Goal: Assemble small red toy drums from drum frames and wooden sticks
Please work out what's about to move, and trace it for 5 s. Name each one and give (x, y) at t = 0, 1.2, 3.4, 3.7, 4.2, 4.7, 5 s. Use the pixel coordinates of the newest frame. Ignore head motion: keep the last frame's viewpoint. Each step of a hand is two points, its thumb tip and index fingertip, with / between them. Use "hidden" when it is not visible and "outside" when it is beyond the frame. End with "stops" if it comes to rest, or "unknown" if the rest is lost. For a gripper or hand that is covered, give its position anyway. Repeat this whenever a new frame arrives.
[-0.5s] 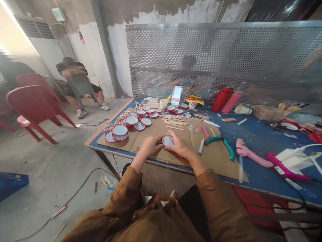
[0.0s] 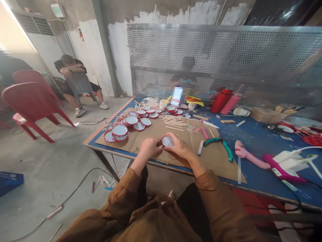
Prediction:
thin wooden stick: (212, 133) (212, 133) hidden (213, 123) (198, 121) stops
left hand: (161, 146)/(164, 140) (158, 134)/(153, 143) (163, 146)/(161, 140) stops
right hand: (165, 148)/(166, 133) (172, 133)/(172, 137) unknown

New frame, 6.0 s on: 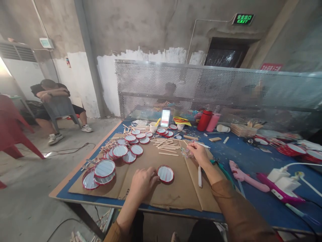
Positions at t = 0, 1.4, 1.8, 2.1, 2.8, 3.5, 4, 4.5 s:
red-rimmed toy drum frame: (166, 174) (166, 174) (166, 174) (166, 174) (166, 174) (164, 173) (138, 165) (138, 165)
thin wooden stick: (187, 145) (186, 145) (187, 145) (184, 147) (160, 170) (144, 157) (152, 161) (156, 167)
left hand: (157, 177)/(156, 174) (159, 179)/(156, 173) (158, 175)/(153, 172) (151, 168)/(151, 166) (158, 173)/(159, 173) (143, 161)/(144, 162) (147, 165)/(149, 164) (153, 169)/(153, 172)
right hand: (187, 146)/(188, 148) (185, 147)/(186, 145) (186, 146)/(187, 146) (183, 148)/(184, 147) (164, 171)/(163, 171) (162, 181)/(166, 161) (150, 161)/(149, 153) (159, 164)/(160, 164)

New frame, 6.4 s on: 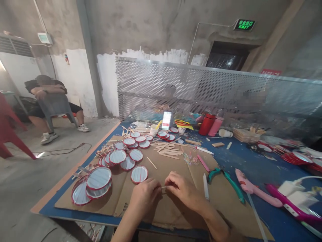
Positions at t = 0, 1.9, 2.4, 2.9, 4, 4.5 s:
flat wooden stick: (164, 187) (170, 180) (168, 177) (163, 173) (167, 175) (169, 176)

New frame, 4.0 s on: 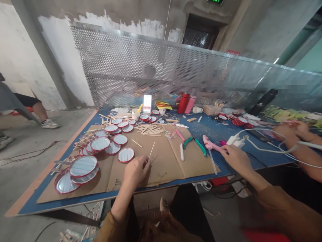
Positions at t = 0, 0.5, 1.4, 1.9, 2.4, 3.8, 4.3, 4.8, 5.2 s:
flat wooden stick: (151, 151) (154, 151) (150, 146) (148, 149) (147, 146) (142, 146) (144, 146) (147, 155) (146, 157)
pink hot glue gun: (213, 146) (211, 145) (213, 138) (165, 142) (185, 139) (213, 146) stops
white pen-shaped tool: (182, 152) (182, 152) (182, 152) (182, 152) (182, 152) (173, 153) (153, 140) (156, 150) (165, 160)
left hand: (148, 162)/(147, 164) (148, 162)/(147, 164) (145, 157)/(144, 160) (143, 156)/(145, 161) (142, 156)/(143, 159) (139, 155)/(141, 163) (141, 156)/(144, 155) (147, 160)/(146, 165) (146, 160)/(144, 167)
right hand: (221, 150)/(222, 151) (215, 149)/(213, 143) (208, 140)/(205, 137) (166, 144)/(162, 146) (185, 142)/(184, 144) (178, 148)/(178, 151) (143, 141)/(147, 138) (148, 148)/(148, 145) (157, 152)/(153, 150)

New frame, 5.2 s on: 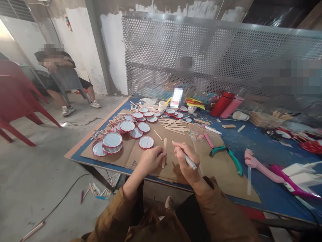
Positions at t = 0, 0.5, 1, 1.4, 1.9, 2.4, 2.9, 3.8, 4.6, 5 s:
white pen-shaped tool: (187, 159) (182, 152) (180, 151) (181, 151) stops

